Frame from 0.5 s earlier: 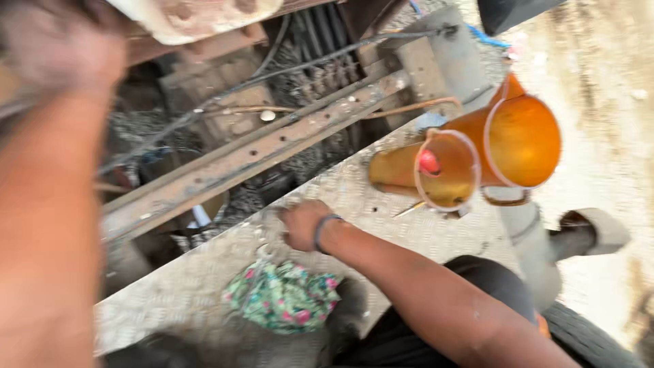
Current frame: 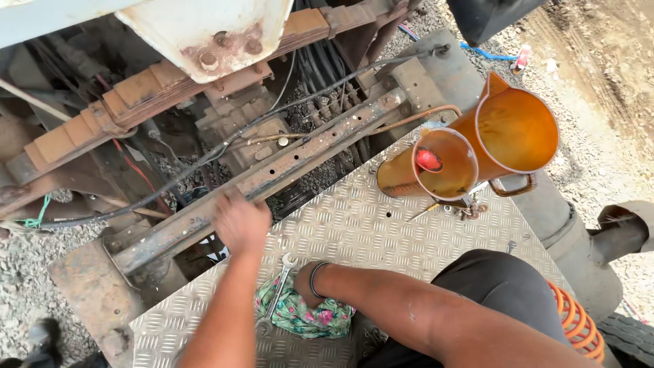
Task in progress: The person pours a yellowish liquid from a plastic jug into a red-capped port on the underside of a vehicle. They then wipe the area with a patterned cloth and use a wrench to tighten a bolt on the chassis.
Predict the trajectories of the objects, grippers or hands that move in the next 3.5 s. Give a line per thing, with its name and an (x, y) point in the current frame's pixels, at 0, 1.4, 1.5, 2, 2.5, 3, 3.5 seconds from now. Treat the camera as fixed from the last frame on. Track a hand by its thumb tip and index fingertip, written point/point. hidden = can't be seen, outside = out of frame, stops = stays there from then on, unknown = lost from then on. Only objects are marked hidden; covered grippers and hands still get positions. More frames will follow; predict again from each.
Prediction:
green floral cloth: (305, 309) (338, 315) (341, 315) (330, 302) (310, 300) (312, 295) (348, 248)
silver open-end wrench: (279, 287) hidden hidden (311, 278) (513, 120) (571, 187) (400, 154)
left hand: (258, 200)/(234, 189) (282, 305)/(278, 296) (291, 305)/(284, 293) (294, 276)/(295, 263) (312, 302)/(305, 273) (302, 290)/(307, 277) (367, 244)/(362, 222)
right hand: (318, 305)/(309, 291) (311, 286)/(315, 284) (314, 287)/(315, 284) (329, 275)/(324, 268) (520, 148)/(535, 149) (580, 187)/(578, 195) (469, 176)/(458, 177)

